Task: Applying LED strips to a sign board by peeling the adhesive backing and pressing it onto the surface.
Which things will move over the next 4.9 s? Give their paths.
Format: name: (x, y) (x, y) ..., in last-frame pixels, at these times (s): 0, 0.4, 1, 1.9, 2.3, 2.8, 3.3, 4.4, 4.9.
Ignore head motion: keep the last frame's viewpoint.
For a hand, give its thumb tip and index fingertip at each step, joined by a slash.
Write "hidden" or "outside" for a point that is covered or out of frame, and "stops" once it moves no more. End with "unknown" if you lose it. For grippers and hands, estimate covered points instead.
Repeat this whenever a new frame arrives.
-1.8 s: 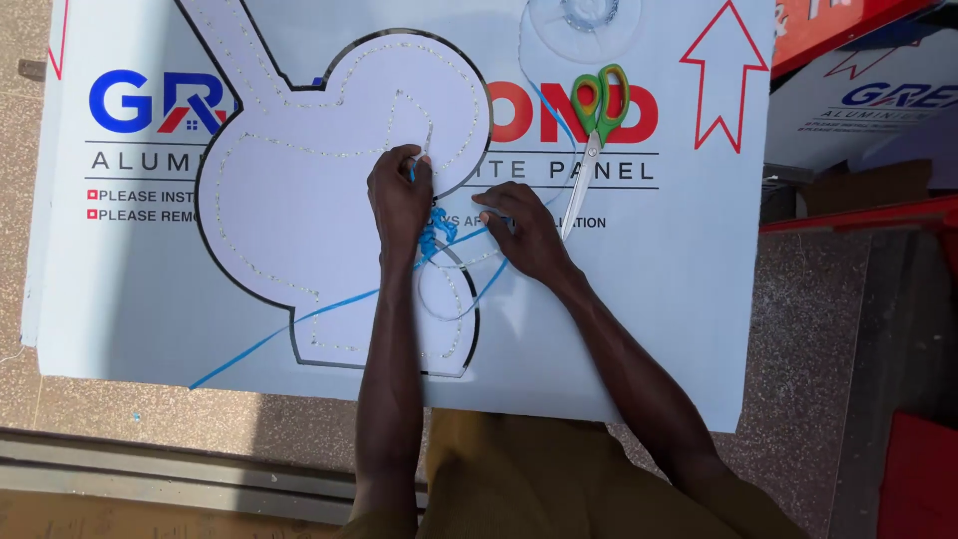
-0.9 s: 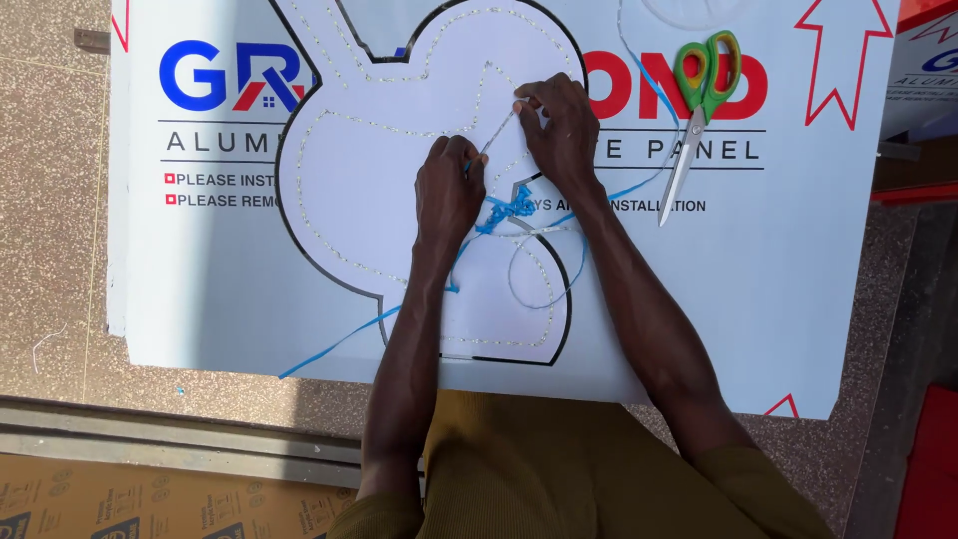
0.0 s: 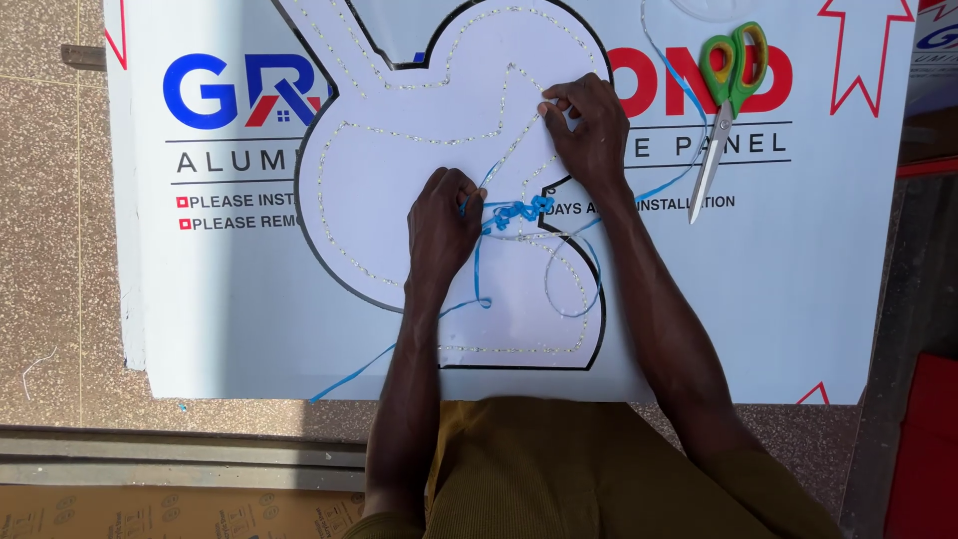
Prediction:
white LED strip: (509, 151) (512, 151) (526, 144) (539, 91) (559, 90) (477, 133) (475, 122) (478, 108) (484, 103)
tangled blue backing tape: (513, 214) (514, 214) (533, 211) (590, 181) (582, 190) stops
left hand: (477, 194)/(470, 204) (481, 197)/(476, 206) (514, 161)/(503, 153) (485, 123)/(492, 107) (481, 141)/(495, 141) (465, 137)/(467, 135) (466, 139)/(465, 140) (462, 143)/(475, 114) (465, 131)/(468, 130)
right hand: (542, 102)/(546, 95) (543, 103)/(547, 96) (544, 126)/(550, 105) (606, 37)/outside (640, 84)/(649, 48) (490, 139)/(496, 143) (481, 121)/(486, 121) (482, 96)/(479, 85) (501, 70)/(497, 79)

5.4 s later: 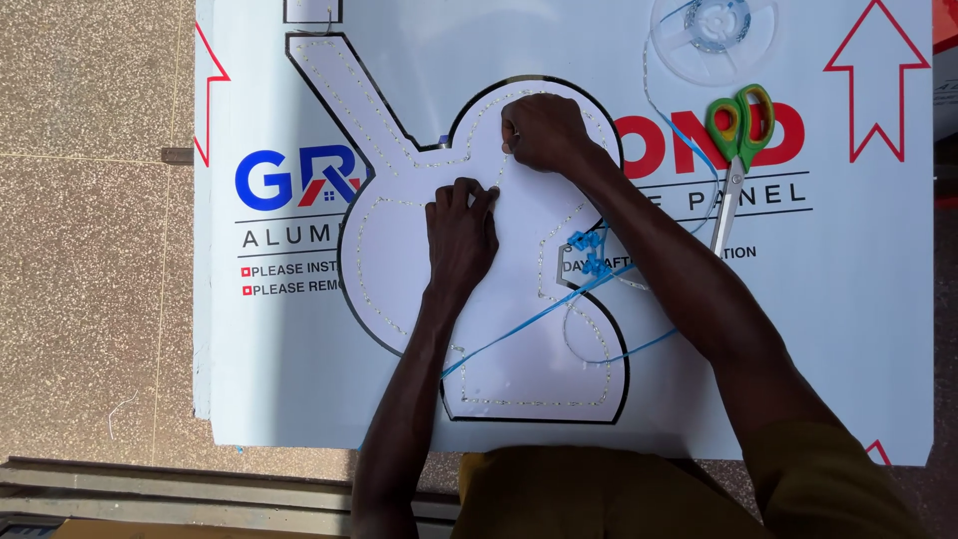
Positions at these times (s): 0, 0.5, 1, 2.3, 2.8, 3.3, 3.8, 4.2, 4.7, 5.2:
white LED strip: (501, 168) (524, 134) (525, 134) (519, 129) (520, 131) (520, 135) (531, 142) (547, 144) (558, 163) (537, 168)
left hand: (480, 211)/(494, 186) (510, 146)/(515, 121) (491, 142)/(512, 116) (497, 130)/(511, 131) (515, 148)/(509, 137) (515, 137)/(512, 135) (507, 142)/(513, 142) (522, 176)/(541, 142) (534, 163)/(539, 154) (545, 145)/(536, 148)
right hand: (526, 143)/(514, 149) (531, 125)/(532, 134) (540, 124)/(537, 119) (535, 121)/(530, 122) (519, 128)/(524, 134) (531, 134)/(535, 144) (559, 145)/(562, 159) (560, 148)/(564, 155) (572, 171)/(566, 173) (535, 189)/(536, 173)

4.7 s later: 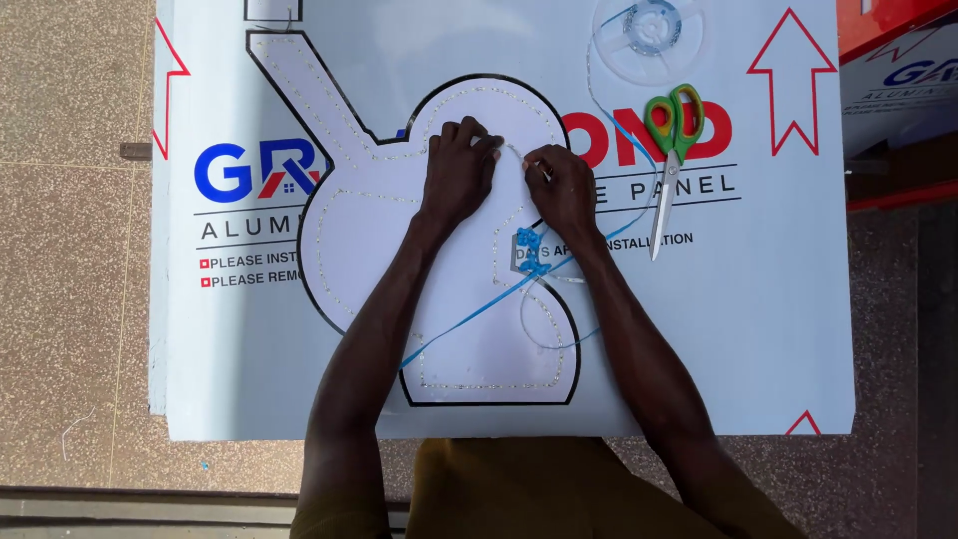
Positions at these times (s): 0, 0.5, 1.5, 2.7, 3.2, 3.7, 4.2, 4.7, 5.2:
white LED strip: (516, 153) (497, 157) (479, 198) (414, 307) (406, 329) (404, 301) (427, 256) (411, 235) (397, 230)
tangled blue backing tape: (530, 252) (530, 252) (530, 252) (406, 375) (406, 385) (396, 360) (399, 348) stops
left hand: (495, 153)/(499, 145) (503, 133)/(495, 138) (492, 162)/(511, 147) (422, 294)/(433, 279) (389, 377)/(389, 382) (408, 268)/(422, 271) (408, 260)/(422, 260) (382, 229)/(385, 232) (357, 214)/(356, 222)
right hand: (529, 159)/(524, 161) (495, 177)/(496, 163) (465, 234)/(477, 200) (364, 392)/(365, 368) (420, 307)/(451, 276) (385, 320)/(406, 292) (441, 262)/(435, 252) (440, 240)/(439, 239) (439, 239)/(436, 241)

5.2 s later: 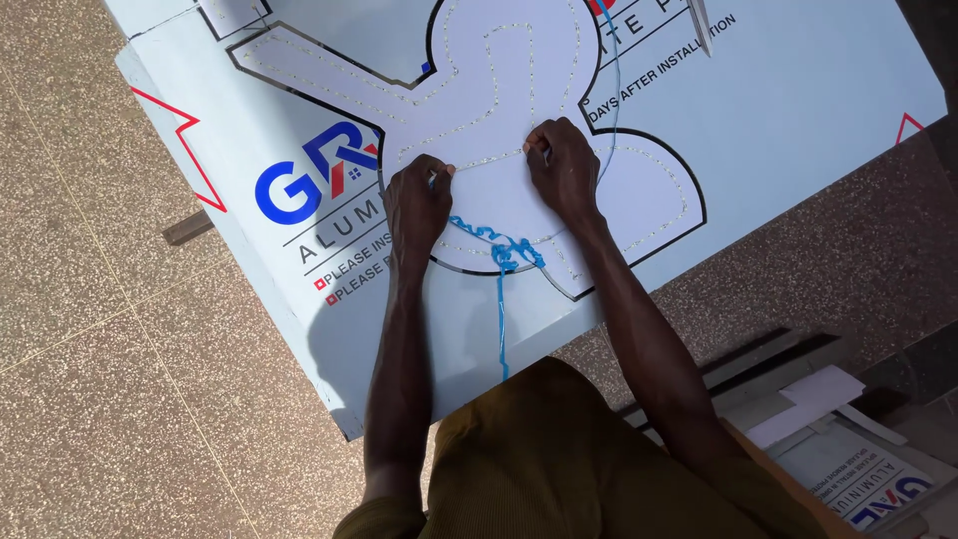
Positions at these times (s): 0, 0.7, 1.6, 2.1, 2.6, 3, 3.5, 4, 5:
white LED strip: (489, 159) (485, 163) (488, 177) (475, 182) (460, 176) (447, 182) (460, 175) (462, 178) (469, 185)
tangled blue backing tape: (506, 250) (475, 240) (479, 243) (477, 235) (444, 241) (440, 239) (446, 239) (467, 241) (464, 242)
left hand: (447, 165)/(446, 175) (431, 173)/(426, 183) (443, 202)/(430, 214) (424, 204)/(414, 215) (400, 184)/(390, 195) (398, 188)/(391, 199) (396, 181)/(399, 179) (396, 191)/(399, 189) (411, 219)/(410, 230)
right hand: (531, 146)/(531, 147) (540, 200)/(528, 183) (584, 207)/(571, 199) (626, 220)/(618, 225) (505, 193)/(517, 152) (491, 193)/(496, 157) (521, 178)/(518, 149) (522, 179)/(512, 151) (534, 175)/(524, 152)

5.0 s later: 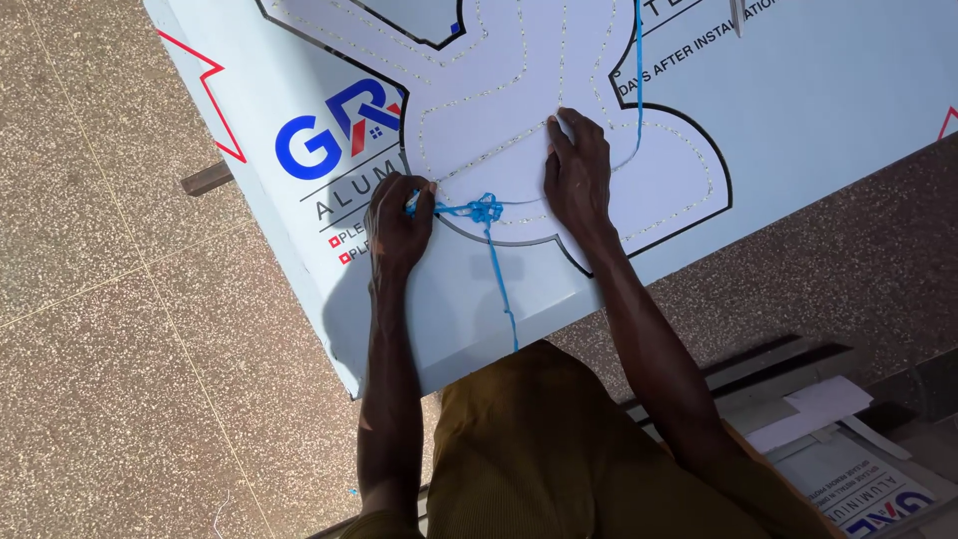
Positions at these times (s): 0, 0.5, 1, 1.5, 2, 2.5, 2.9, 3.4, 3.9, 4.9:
white LED strip: (491, 153) (479, 151) (467, 160) (457, 182) (471, 183) (476, 159) (492, 170) (501, 166) (523, 175) (519, 147)
tangled blue backing tape: (482, 210) (478, 212) (466, 233) (468, 258) (485, 277) stops
left hand: (430, 181)/(429, 194) (420, 167)/(420, 182) (422, 171)/(419, 186) (447, 192)/(444, 215) (449, 164)/(475, 156) (472, 153)/(468, 162) (481, 155)/(478, 158) (479, 158)/(481, 138) (479, 163)/(484, 153) (503, 170)/(498, 154)
right hand: (558, 147)/(549, 123) (555, 155)/(533, 125) (524, 175)/(493, 141) (477, 194)/(462, 177) (465, 190)/(472, 166) (489, 190)/(474, 162) (505, 183)/(507, 159) (528, 179)/(525, 177) (571, 191)/(564, 187) (520, 173)/(524, 129)

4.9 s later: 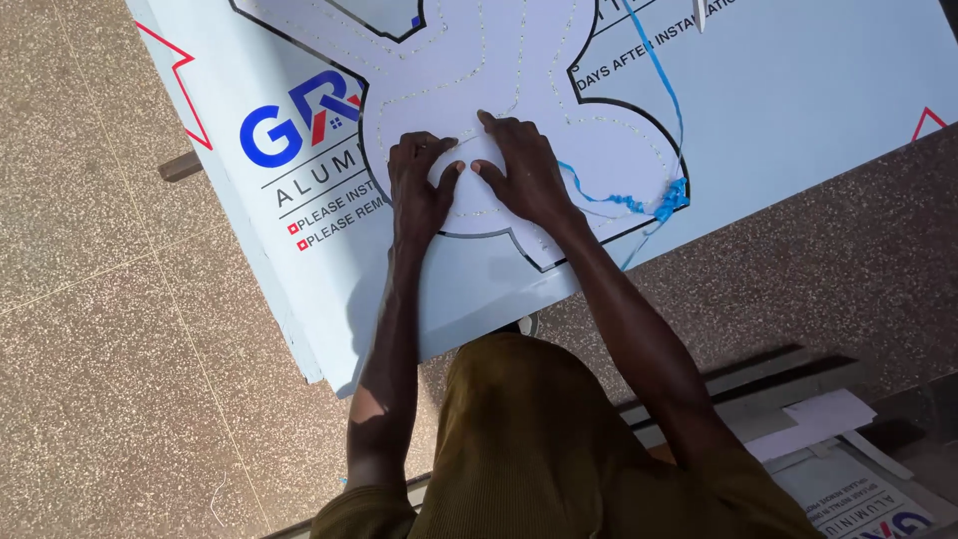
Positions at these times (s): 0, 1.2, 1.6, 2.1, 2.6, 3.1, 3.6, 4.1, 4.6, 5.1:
white LED strip: (476, 136) (555, 171) (554, 163) (539, 169) (538, 167) (560, 169) (571, 170) (586, 166) (597, 170) (605, 173)
tangled blue backing tape: (666, 199) (628, 175) (676, 188) (694, 156) stops
left hand: (460, 160)/(456, 143) (505, 178)/(469, 153) (522, 183)/(484, 160) (515, 189)/(487, 162) (489, 198)/(467, 163) (544, 192)/(524, 162) (555, 199)/(546, 169) (558, 198)/(549, 164) (552, 208)/(569, 166) (562, 210)/(586, 167)
right hand: (478, 162)/(481, 119) (599, 176)/(621, 186) (723, 108)/(726, 130) (554, 180)/(554, 156) (579, 166)/(576, 160) (594, 166)/(592, 164) (603, 163)/(602, 165) (625, 158)/(622, 161) (631, 165)/(629, 166) (634, 167)/(630, 170)

